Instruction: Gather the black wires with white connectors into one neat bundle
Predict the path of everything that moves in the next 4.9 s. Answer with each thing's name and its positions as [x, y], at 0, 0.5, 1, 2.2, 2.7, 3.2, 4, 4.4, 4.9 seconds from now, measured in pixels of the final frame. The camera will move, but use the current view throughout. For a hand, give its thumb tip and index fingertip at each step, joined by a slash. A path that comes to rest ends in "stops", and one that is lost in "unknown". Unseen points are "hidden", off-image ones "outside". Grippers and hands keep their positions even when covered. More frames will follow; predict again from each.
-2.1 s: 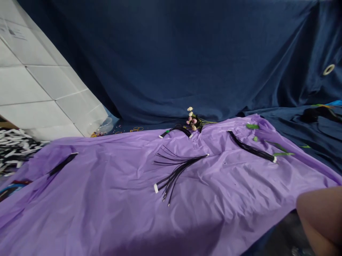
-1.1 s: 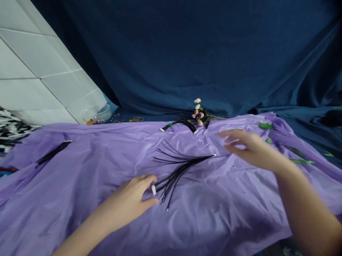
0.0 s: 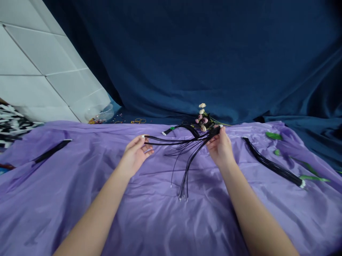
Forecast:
black wire harness with white connectors and loose ends: [187, 144] [187, 145] [186, 144] [200, 148] [193, 156] [188, 167] [192, 165] [192, 168] [187, 168]
left hand: [147, 140]/[146, 137] [149, 145]/[147, 138] [148, 138]/[144, 148] [164, 153]/[166, 139] [166, 160]/[168, 143] [167, 164]/[171, 152] [171, 167]/[174, 153] [172, 167]/[176, 156] [173, 163]/[175, 157]
right hand: [223, 126]/[215, 127] [223, 127]/[217, 129] [222, 128]/[216, 129] [190, 155]/[185, 159] [172, 160]/[167, 160] [182, 147]/[178, 145] [209, 130]/[207, 136] [215, 128]/[209, 129] [177, 153]/[178, 155]

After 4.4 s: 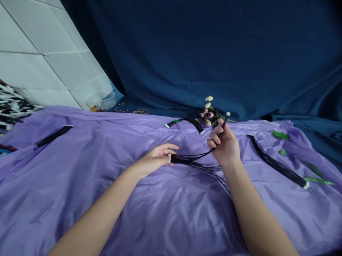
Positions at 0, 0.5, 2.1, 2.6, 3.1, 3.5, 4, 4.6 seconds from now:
black wire harness with white connectors and loose ends: [195, 161] [190, 162] [182, 162] [180, 163] [179, 164] [178, 165] [178, 165] [163, 164]
right hand: [224, 122]/[217, 123] [181, 146]/[181, 147] [175, 150]/[176, 153] [174, 151]/[175, 154] [172, 160]/[173, 157] [170, 161]/[172, 159] [187, 149]/[182, 153] [176, 185]/[170, 186]

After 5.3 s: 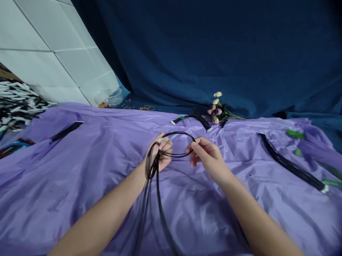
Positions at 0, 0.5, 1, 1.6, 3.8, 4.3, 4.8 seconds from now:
black wire harness with white connectors and loose ends: [159, 161] [160, 159] [169, 163] [178, 165] [183, 157] [183, 157] [186, 161]
left hand: [164, 134]/[158, 148] [167, 135]/[161, 150] [169, 134]/[165, 150] unknown
right hand: [192, 143]/[191, 150] [193, 138]/[194, 140] [196, 138]/[195, 139] [190, 148]/[191, 145] [213, 149]/[210, 149] [216, 142]/[216, 141] [208, 140]/[207, 146]

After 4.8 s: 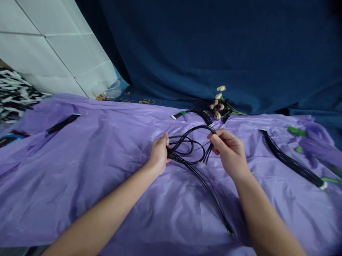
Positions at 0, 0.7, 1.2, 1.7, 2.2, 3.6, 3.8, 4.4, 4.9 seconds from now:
black wire harness with white connectors and loose ends: [187, 156] [189, 159] [187, 155] [186, 157] [187, 157] [183, 149] [182, 146] [187, 151] [184, 152]
left hand: [169, 133]/[168, 142] [175, 136]/[173, 147] [168, 136]/[169, 143] [169, 134]/[168, 142] [166, 131]/[166, 140] [162, 131]/[160, 138] [158, 128]/[156, 137] [163, 130]/[162, 138] [166, 134]/[166, 142]
right hand: [211, 136]/[209, 141] [208, 140]/[205, 140] [207, 147]/[208, 151] [208, 144]/[209, 149] [198, 148]/[200, 153] [202, 157]/[208, 167] [215, 163]/[222, 171] [204, 147]/[197, 149] [190, 149]/[184, 144]

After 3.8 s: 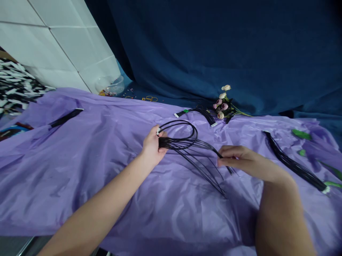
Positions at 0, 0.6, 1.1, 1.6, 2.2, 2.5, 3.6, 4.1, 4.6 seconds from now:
black wire harness with white connectors and loose ends: [185, 144] [190, 150] [187, 151] [190, 155] [195, 153] [195, 154] [192, 148] [188, 148] [190, 145]
left hand: [161, 125]/[159, 134] [166, 127]/[165, 136] [169, 131]/[169, 140] [170, 132]/[170, 144] [178, 133]/[176, 142] [181, 131]/[180, 140] [175, 133]/[174, 140] [177, 133]/[174, 140] [169, 127]/[177, 133]
right hand: [218, 162]/[225, 170] [207, 146]/[199, 148] [194, 147]/[188, 142] [177, 151]/[174, 145] [182, 150]/[181, 139] [182, 150]/[180, 139] [177, 156]/[170, 134] [178, 154]/[166, 137] [181, 150]/[168, 136]

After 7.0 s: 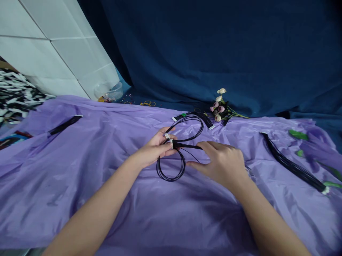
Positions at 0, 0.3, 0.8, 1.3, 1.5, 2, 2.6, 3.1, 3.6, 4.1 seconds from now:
black wire harness with white connectors and loose ends: [183, 146] [181, 143] [180, 145] [180, 160] [181, 160] [188, 165] [190, 169] [196, 170] [196, 171] [192, 166]
left hand: [175, 144]/[174, 130] [173, 141]/[171, 127] [169, 141]/[169, 125] [171, 149]/[176, 132] [173, 151]/[178, 133] [181, 154]/[182, 137] [184, 155]/[187, 143] unknown
right hand: [190, 159]/[199, 147] [212, 149]/[203, 145] [209, 168]/[202, 160] [199, 182]/[198, 192] [183, 153]/[186, 158] [185, 156]/[186, 157] [185, 152]/[183, 154] [185, 151]/[188, 157] [186, 153]/[187, 158] [185, 154]/[185, 157]

